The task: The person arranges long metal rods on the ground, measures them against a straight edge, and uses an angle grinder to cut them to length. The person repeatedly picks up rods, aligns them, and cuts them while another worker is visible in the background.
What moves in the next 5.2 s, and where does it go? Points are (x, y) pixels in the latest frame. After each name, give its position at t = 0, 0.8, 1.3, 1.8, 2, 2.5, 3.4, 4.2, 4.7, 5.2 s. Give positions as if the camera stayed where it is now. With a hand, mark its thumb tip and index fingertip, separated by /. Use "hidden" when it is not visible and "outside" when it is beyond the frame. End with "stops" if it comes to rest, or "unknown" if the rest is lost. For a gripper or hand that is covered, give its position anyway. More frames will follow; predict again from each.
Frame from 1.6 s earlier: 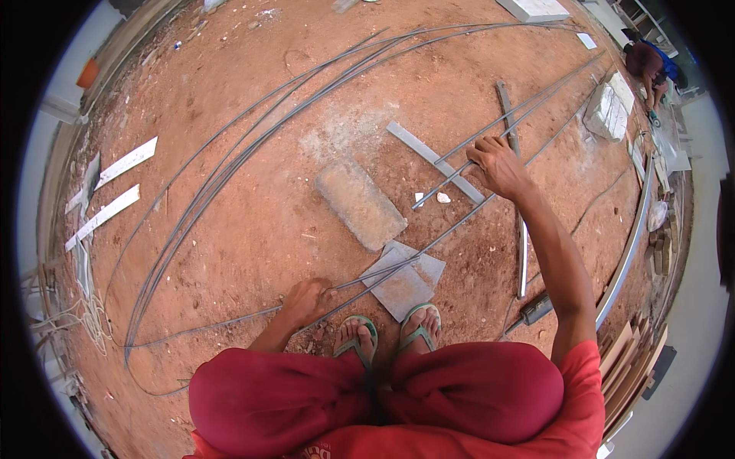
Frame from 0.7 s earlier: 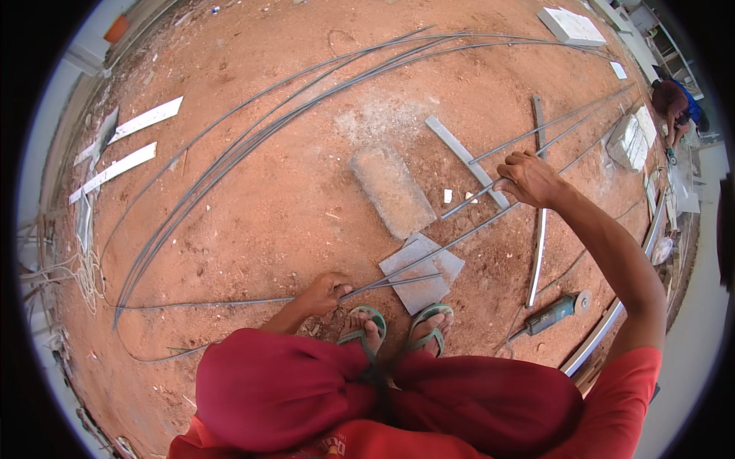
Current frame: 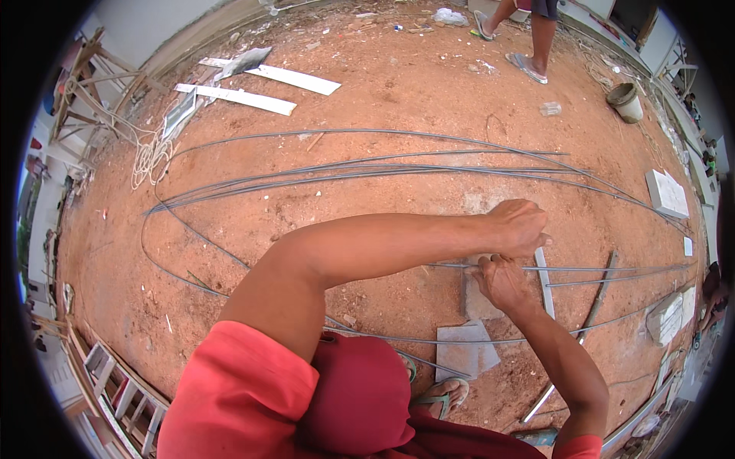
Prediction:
straight cut steel rod: (563, 270) (445, 216) (418, 227) (403, 219) (391, 220) (369, 216) (432, 211) stops
long bent steel rod: (230, 254) (230, 254) (230, 254) (230, 254) (230, 254) (230, 254) (230, 254) (230, 254) (302, 295) (303, 279)
left hand: (547, 248)/(526, 238) (443, 225)/(414, 220) (342, 221)/(320, 218) (296, 216)/(291, 212) (287, 217)/(285, 213) (279, 222)/(281, 207) (337, 330)/(343, 318) (335, 330)/(343, 323) (330, 336)/(338, 330) (350, 326)/(357, 314)
right hand: (477, 273)/(486, 262) (485, 277)/(485, 251) (559, 249)/(561, 247) (455, 231)/(459, 225) (430, 228)/(434, 222) (376, 218)/(374, 209) (362, 346)/(363, 327) (393, 363)/(395, 354) (402, 361)/(403, 352) (411, 351)/(411, 343)

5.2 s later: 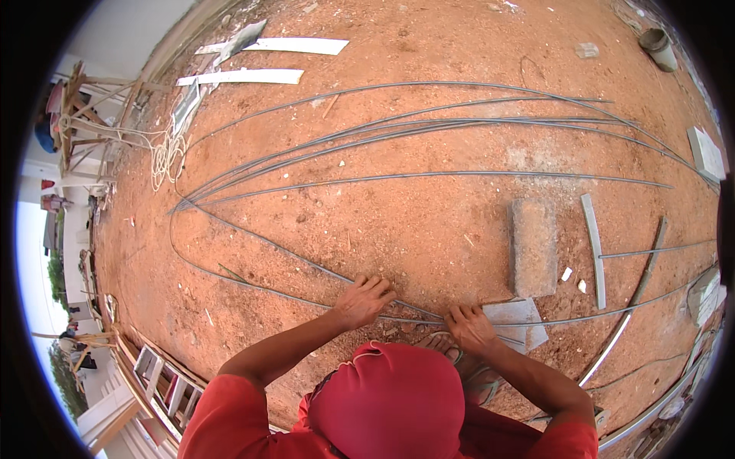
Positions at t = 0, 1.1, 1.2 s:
long bent steel rod: (327, 272) (397, 260) (400, 257)
left hand: (385, 309)/(392, 296) (379, 261)/(387, 253) (377, 256)/(384, 248)
right hand: (451, 329)/(451, 320) (439, 286)/(434, 262) (439, 283)/(435, 259)

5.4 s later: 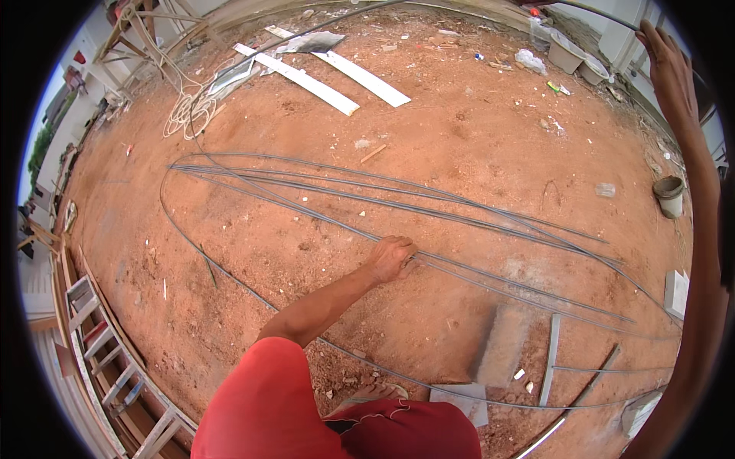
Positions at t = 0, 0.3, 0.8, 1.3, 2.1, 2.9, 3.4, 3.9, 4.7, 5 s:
long bent steel rod: (396, 254) (393, 258) (403, 249) (421, 285) (526, 373) (519, 358) (514, 363) (536, 369) (560, 368) (560, 368)
small white marking stone: (529, 387) (529, 387) (529, 387) (529, 387) (529, 387) (529, 387) (529, 387) (529, 387) (530, 386) (530, 429)
left hand: (417, 266)/(409, 256) (412, 274)/(400, 266) (426, 260)/(413, 254) (419, 287)/(398, 282) (362, 324)/(347, 328) (353, 313)/(340, 314) (358, 316)/(344, 316) (423, 341)/(429, 335) (395, 437)/(393, 433) (378, 426)/(374, 420)
right hand: (640, 34)/(643, 34) (608, 103)/(605, 83) (514, 319)/(524, 294) (503, 327)/(512, 328) (584, 361)/(567, 363) (566, 346)/(553, 353) (579, 364)/(567, 366) (584, 358)/(573, 361) (516, 391)/(526, 385) (519, 430)/(518, 429)

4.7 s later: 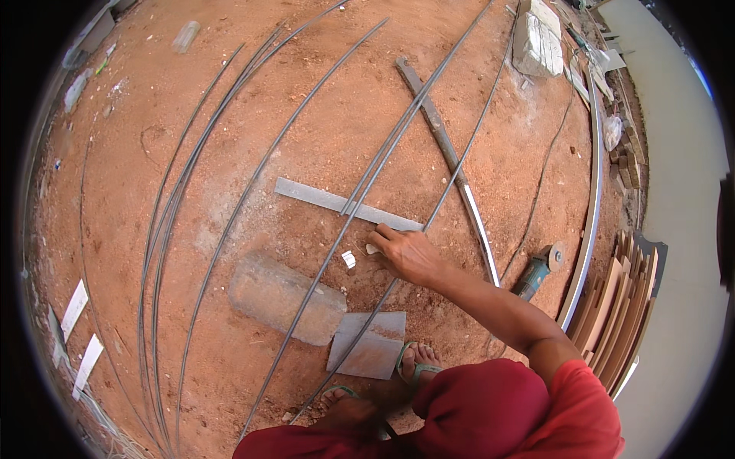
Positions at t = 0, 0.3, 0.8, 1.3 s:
small white marking stone: (372, 248) (428, 297) hidden hidden
left hand: (387, 397)/(383, 394) (369, 407)/(364, 406) outside (112, 441)/(133, 447)
right hand: (377, 256)/(375, 239) (428, 298)/(429, 290) outside (555, 404)/(550, 405)

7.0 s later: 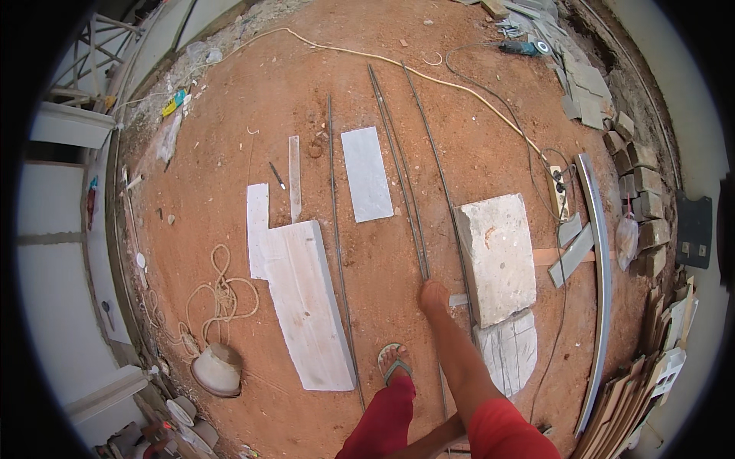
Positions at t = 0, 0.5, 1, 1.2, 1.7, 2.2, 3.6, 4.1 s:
long bent steel rod: (427, 287) (424, 286) (435, 326) (435, 351) (391, 364) stops
right hand: (423, 284)/(426, 290) (422, 283)/(426, 289) (425, 288)/(432, 286) (430, 313)/(442, 308) (529, 419)/(531, 421) outside outside outside

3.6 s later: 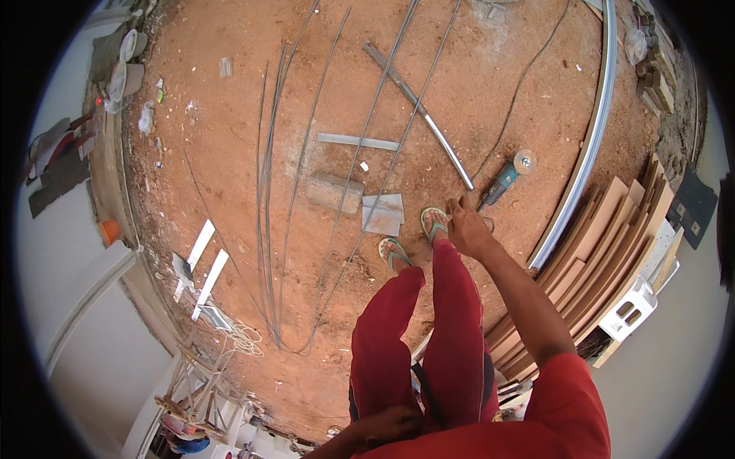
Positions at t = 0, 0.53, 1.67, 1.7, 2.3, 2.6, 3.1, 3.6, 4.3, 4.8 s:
long bent steel rod: (358, 147) (358, 147) (360, 149) (361, 147) (363, 144) (366, 145) (352, 162) (351, 168) (340, 183) (330, 218)
small white marking stone: hidden (390, 192) (356, 169) (354, 169) (355, 171) (380, 183) (401, 190) stops
teal angle grinder: (505, 179) (505, 179) (505, 179) (505, 179) (505, 179) (505, 179) (505, 179) (499, 179) (496, 175) (369, 202)
left hand: (417, 427)/(419, 430) (348, 133)/(343, 134) (380, 123)/(376, 131) (380, 123)/(376, 131) (380, 123)/(377, 133) (379, 121)/(376, 132) (344, 138)/(338, 151) (336, 217)/(338, 227) (328, 212)/(328, 212) (383, 222)/(401, 186)
right hand: (451, 217)/(452, 206) (388, 199)/(387, 188) (362, 168)/(356, 163) (361, 167)/(354, 164) (362, 169)/(352, 168) (386, 184)/(380, 181) (424, 169)/(426, 165) (502, 157)/(517, 160) (497, 171)/(502, 167) (375, 191)/(404, 175)

